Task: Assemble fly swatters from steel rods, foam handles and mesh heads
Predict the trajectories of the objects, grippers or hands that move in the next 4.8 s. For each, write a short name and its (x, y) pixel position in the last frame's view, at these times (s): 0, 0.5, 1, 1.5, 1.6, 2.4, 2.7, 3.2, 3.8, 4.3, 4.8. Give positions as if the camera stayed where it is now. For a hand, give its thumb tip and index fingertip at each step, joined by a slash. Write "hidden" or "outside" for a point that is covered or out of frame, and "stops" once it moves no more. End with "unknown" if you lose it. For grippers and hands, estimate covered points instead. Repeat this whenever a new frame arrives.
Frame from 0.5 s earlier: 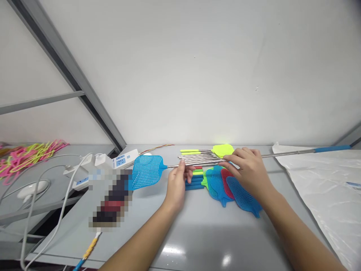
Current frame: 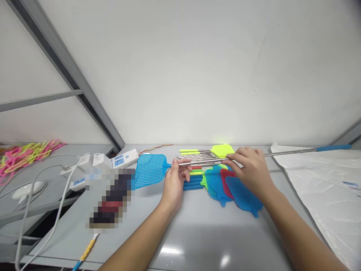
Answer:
blue telescopic fly swatter: (217, 160) (219, 163) (215, 168) (234, 159) (235, 158) (235, 159) (231, 161) (213, 165) (209, 158) (211, 163) (205, 166)
left hand: (177, 158)/(190, 160) (188, 162)/(201, 161) (197, 168)/(207, 161) (180, 161)/(191, 161) (179, 159)/(184, 158) (183, 159)/(186, 157) (201, 170)/(204, 166) (181, 159)/(185, 157) (167, 154)/(169, 153) (179, 157)/(183, 159) (180, 161)/(189, 157)
right hand: (225, 160)/(227, 160) (216, 164)/(219, 164) (208, 168)/(208, 171) (220, 159)/(223, 160) (222, 159)/(224, 159) (223, 159)/(225, 159) (217, 162)/(217, 161) (215, 165)/(214, 163) (225, 159)/(223, 158) (218, 163)/(217, 162) (210, 167)/(208, 165)

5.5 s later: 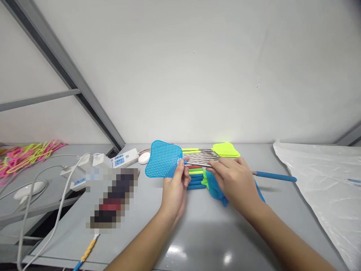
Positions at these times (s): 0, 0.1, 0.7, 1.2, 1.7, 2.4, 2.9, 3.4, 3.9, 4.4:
blue telescopic fly swatter: (206, 166) (201, 168) (182, 161) (186, 165) (189, 160) (190, 162) (179, 154) (176, 129) (205, 144) (208, 146)
left hand: (184, 160)/(190, 160) (190, 162)/(196, 161) (163, 154)/(173, 155) (175, 158)/(186, 160) (171, 157)/(176, 158) (183, 160)/(182, 167) (188, 163)/(193, 159) (177, 139)/(185, 143) (202, 143)/(202, 147) (204, 145)/(205, 146)
right hand: (210, 167)/(209, 167) (207, 170)/(206, 168) (219, 163)/(220, 161) (213, 166)/(215, 166) (217, 163)/(218, 162) (212, 167)/(212, 164) (201, 177)/(198, 176) (196, 180)/(201, 190) (190, 188)/(197, 192) (189, 190)/(196, 192)

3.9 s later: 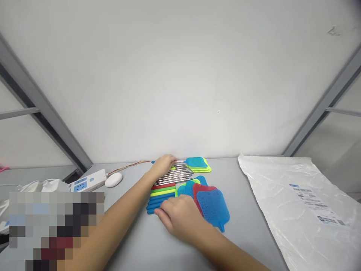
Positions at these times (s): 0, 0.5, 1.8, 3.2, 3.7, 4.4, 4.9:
left hand: (177, 161)/(178, 165) (180, 163)/(181, 164) (173, 216)/(169, 214) (149, 186)/(151, 186) (155, 186)/(156, 189) (155, 188)/(157, 191) (152, 180)/(152, 182)
right hand: (156, 213)/(166, 216) (157, 215)/(166, 216) (196, 184)/(198, 191) (213, 222)/(217, 206) (212, 223)/(217, 206) (196, 177)/(194, 179) (193, 172)/(194, 176)

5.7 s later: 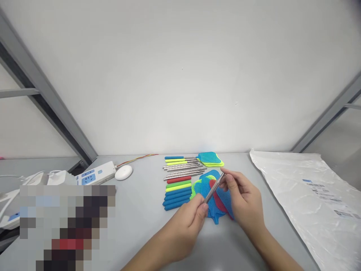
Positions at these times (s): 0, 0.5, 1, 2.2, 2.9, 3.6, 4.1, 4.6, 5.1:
steel rod: (212, 191) (186, 230) (187, 235) (184, 234) (182, 250) (189, 254) (188, 246) (182, 230) (184, 230)
blue mesh swatter head: (226, 200) (226, 200) (234, 202) (237, 202) (236, 203) (241, 223) (230, 221) (219, 198) (221, 191)
left hand: (208, 205)/(203, 220) (206, 204)/(207, 218) (210, 215)/(211, 228) (210, 238)/(209, 233) (200, 250)/(200, 240) (208, 249)/(209, 239) (205, 239)/(209, 223) (196, 222)/(200, 206) (198, 223)/(201, 208)
right hand: (227, 177)/(220, 172) (211, 197)/(213, 205) (240, 190)/(245, 189) (242, 208)/(245, 188) (247, 239)/(246, 210) (237, 239)/(234, 225) (237, 242)/(232, 236) (229, 200)/(220, 191) (220, 202)/(207, 196)

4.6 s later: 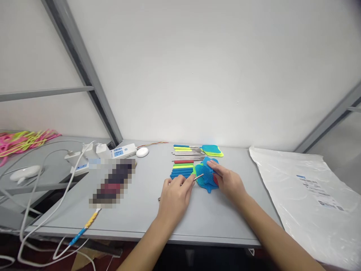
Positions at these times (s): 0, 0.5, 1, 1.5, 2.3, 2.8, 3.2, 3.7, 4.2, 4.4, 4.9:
steel rod: (181, 187) (183, 188) (182, 189) (181, 191) (180, 192) (179, 193) (180, 191) (180, 191) (177, 191) (177, 189) (191, 175)
blue mesh swatter head: (210, 170) (213, 168) (213, 168) (217, 169) (219, 169) (219, 170) (213, 166) (219, 168) (215, 168) (215, 168) (229, 165)
left hand: (192, 184)/(196, 175) (193, 185)/(197, 177) (192, 185)/(196, 178) (192, 186)/(195, 180) (191, 187)/(193, 185) (191, 187)/(192, 185) (191, 185)/(193, 182) (192, 185)/(194, 184) (190, 184)/(192, 185) (190, 183)/(192, 184) (202, 173)/(200, 170)
right hand: (218, 172)/(211, 164) (212, 176)/(203, 170) (208, 177)/(202, 172) (211, 178)/(203, 174) (211, 181)/(202, 177) (209, 183)/(201, 178) (212, 174)/(205, 168) (215, 176)/(205, 172) (210, 177)/(201, 175) (209, 177)/(200, 176) (218, 171)/(210, 169)

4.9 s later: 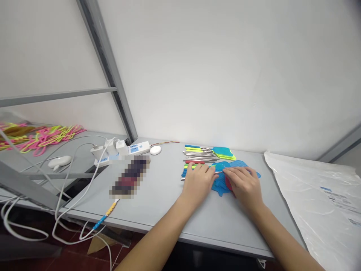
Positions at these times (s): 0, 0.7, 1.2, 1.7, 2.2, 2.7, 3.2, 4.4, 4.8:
steel rod: (203, 175) (208, 176) (208, 177) (212, 178) (214, 177) (220, 172) (220, 171) (220, 179) (221, 179)
blue mesh swatter head: (244, 169) (248, 174) (247, 169) (258, 171) (258, 171) (261, 177) (261, 179) (263, 180) (265, 181)
left hand: (215, 174)/(212, 172) (193, 179)/(194, 179) (197, 182)/(198, 182) (193, 177)/(195, 181) (198, 183)/(200, 185) (194, 185)/(198, 179) (193, 184)/(195, 182) (196, 179)/(196, 181) (196, 179)/(196, 181)
right hand: (231, 174)/(224, 171) (233, 177)/(227, 177) (233, 175)/(226, 174) (231, 176)/(220, 174) (232, 175)/(223, 174) (233, 174)/(225, 172) (233, 174)/(226, 171) (225, 174)/(231, 181) (226, 174)/(232, 182)

